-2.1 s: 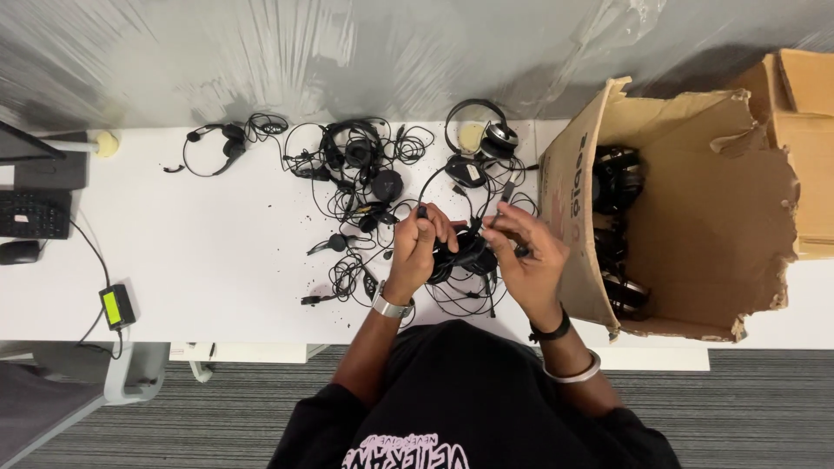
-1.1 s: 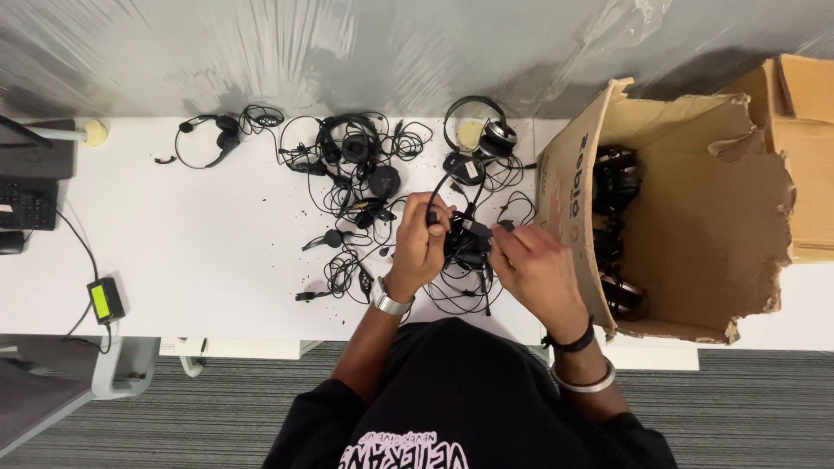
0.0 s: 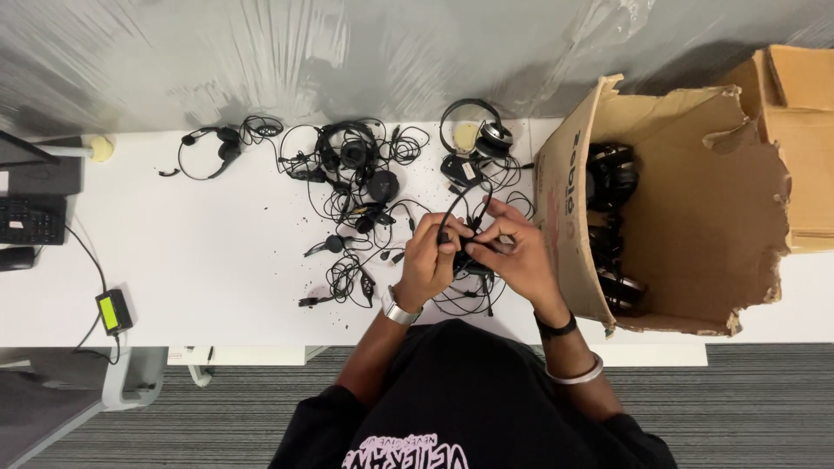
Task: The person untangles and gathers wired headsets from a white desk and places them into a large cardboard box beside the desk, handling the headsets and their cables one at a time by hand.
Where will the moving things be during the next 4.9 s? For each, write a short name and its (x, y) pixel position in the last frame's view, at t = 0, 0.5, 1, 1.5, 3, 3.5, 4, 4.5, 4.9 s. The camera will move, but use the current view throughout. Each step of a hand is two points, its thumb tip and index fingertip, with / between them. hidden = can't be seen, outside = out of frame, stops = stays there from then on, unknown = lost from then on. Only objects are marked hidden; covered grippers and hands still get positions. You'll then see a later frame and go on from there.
black headset with bundled cable: (467, 242) (471, 250) (476, 250) (481, 241) outside (702, 227) (670, 229) (689, 222) (654, 223)
left hand: (450, 238)/(454, 239) (457, 249)/(462, 247) (443, 232)/(458, 226) (430, 215)/(453, 216) (653, 240)/(642, 233) (634, 228)/(624, 226) (628, 229)/(618, 228) (623, 227)/(614, 226) (621, 227)/(613, 226)
right hand: (470, 247)/(477, 239) (474, 241)/(471, 229) (515, 220)/(465, 228) (505, 221)/(496, 238) (708, 254)/(685, 237) (637, 236)/(640, 226) (646, 231)/(647, 226) (621, 222)/(627, 213) (617, 225)/(614, 221)

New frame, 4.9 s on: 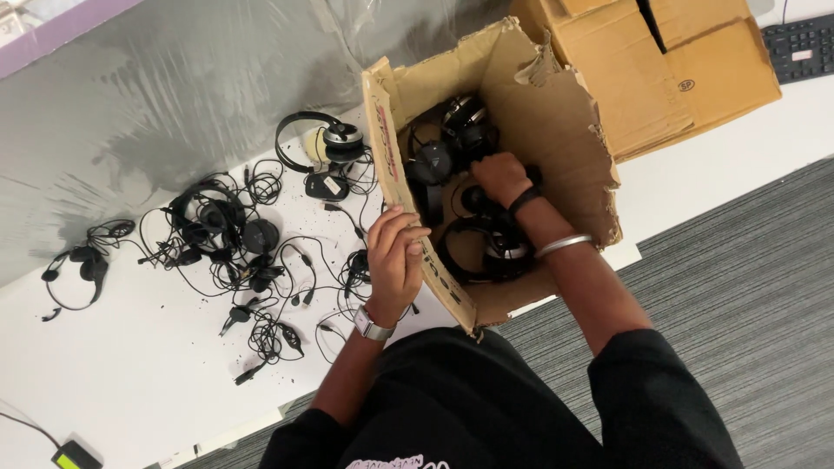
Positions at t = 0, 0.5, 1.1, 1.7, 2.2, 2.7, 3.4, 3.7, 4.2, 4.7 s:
black headset with bundled cable: (477, 199) (478, 199) (496, 183) (490, 199) (497, 182) (497, 190) (466, 184) stops
left hand: (418, 240)/(426, 230) (426, 234)/(428, 228) (487, 173)/(490, 172) (478, 192)/(474, 191) (495, 211)/(500, 200) (504, 191)/(510, 185) (287, 245)/(293, 243) (326, 298)/(322, 294) (342, 285)/(335, 283) (311, 282)/(296, 280)
right hand: (489, 182)/(486, 179) (490, 162)/(481, 150) (603, 188)/(608, 191) (601, 194)/(608, 194) (599, 191)/(607, 192) (604, 194)/(613, 196) (386, 335)/(386, 328) (359, 266)/(349, 256) (352, 259)/(350, 247) (392, 223)/(384, 230)

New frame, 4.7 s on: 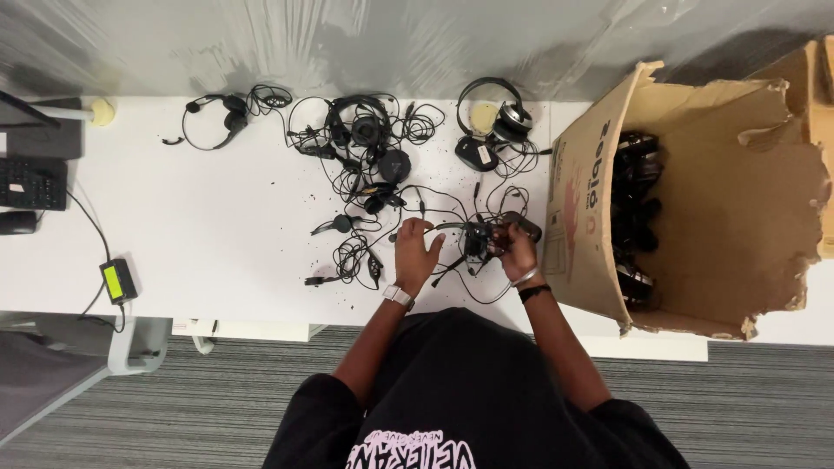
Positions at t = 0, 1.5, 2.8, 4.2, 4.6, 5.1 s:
black single-ear headset with microphone: (472, 240) (460, 204) (464, 202) (427, 215) (418, 210) (422, 202)
left hand: (441, 234)/(430, 225) (388, 192)/(388, 195) (434, 237)/(408, 218) (340, 201)/(375, 210) (326, 190)/(362, 203) (362, 197)/(391, 207)
right hand: (513, 221)/(502, 223) (500, 200)/(484, 202) (463, 206)/(470, 197) (446, 228)/(451, 228) (451, 232)/(457, 225) (430, 229)/(437, 202)

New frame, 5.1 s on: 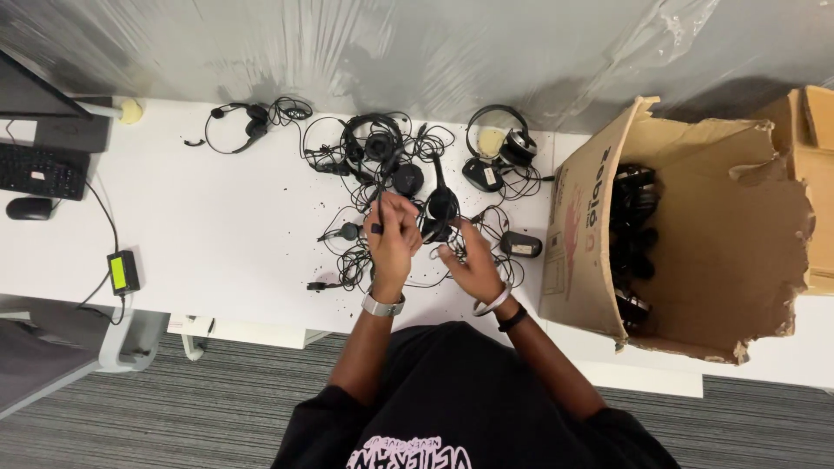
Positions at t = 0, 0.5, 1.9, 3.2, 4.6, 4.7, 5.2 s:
black single-ear headset with microphone: (437, 212) (447, 250) (494, 202) (473, 225) (469, 241) (468, 242) (455, 232)
left hand: (382, 201)/(409, 213) (347, 199)/(383, 206) (373, 202)/(356, 158) (464, 233)/(461, 223) (457, 242)/(450, 206) (456, 249)/(452, 221) (451, 247)/(438, 226)
right hand: (442, 239)/(452, 214) (497, 203)/(486, 216) (509, 187)/(496, 204) (526, 234)/(464, 188) (457, 259)/(454, 235) (451, 264)/(446, 240) (464, 237)/(459, 219)

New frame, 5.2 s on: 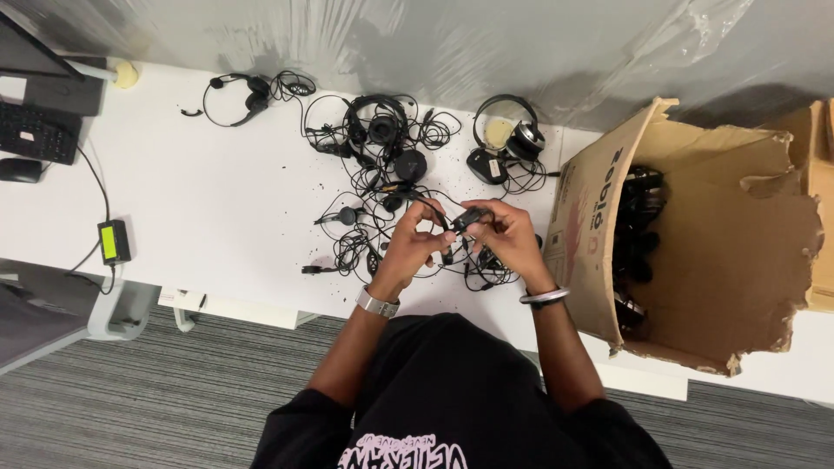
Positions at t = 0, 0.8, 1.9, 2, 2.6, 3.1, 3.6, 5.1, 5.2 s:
black single-ear headset with microphone: (459, 221) (466, 220) (446, 209) (421, 206) (291, 198) (147, 185) (472, 211) (495, 228) (496, 228)
left hand: (454, 236)/(441, 215) (460, 242)/(451, 205) (453, 233)/(430, 197) (428, 229)/(405, 192) (291, 216)/(262, 170) (155, 192)/(109, 180) (475, 234)/(468, 204) (487, 227)/(489, 217) (488, 226)/(490, 218)
right hand: (468, 228)/(464, 208) (480, 219)/(475, 210) (493, 208)/(494, 198) (502, 208)/(505, 207) (528, 201)/(520, 205) (550, 229)/(537, 230) (470, 220)/(463, 225) (494, 218)/(504, 213) (502, 209)/(507, 208)

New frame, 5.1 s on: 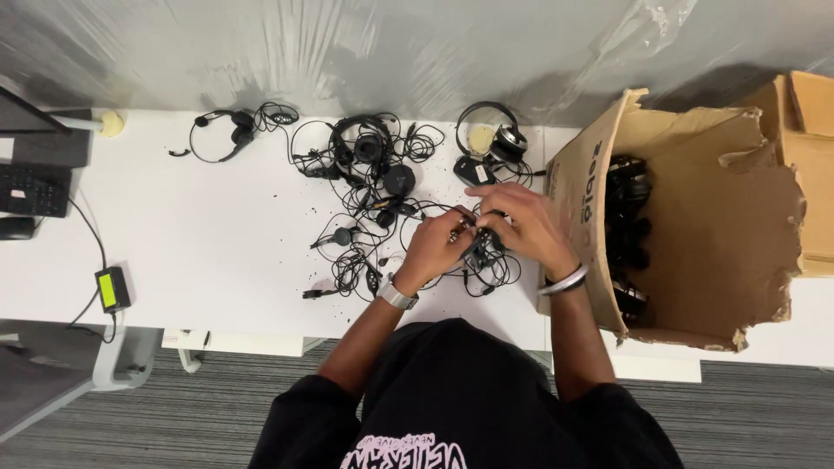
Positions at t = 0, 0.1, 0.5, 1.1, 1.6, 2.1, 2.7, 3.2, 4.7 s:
black single-ear headset with microphone: (480, 232) (481, 232) (498, 239) (450, 196) (483, 233) (455, 200) (475, 226) (464, 206) (481, 223)
left hand: (472, 232)/(474, 221) (473, 230)/(475, 222) (500, 249)/(490, 232) (452, 205)/(438, 189) (477, 244)/(471, 227) (450, 206)/(442, 193) (466, 236)/(463, 222) (459, 211)/(450, 199) (474, 224)/(474, 217)
right hand: (476, 223)/(486, 217) (483, 213)/(489, 211) (508, 205)/(510, 213) (467, 259)/(458, 268) (502, 199)/(507, 193) (461, 236)/(452, 248) (483, 229)/(488, 210) (473, 242)/(462, 244) (491, 223)/(494, 216)

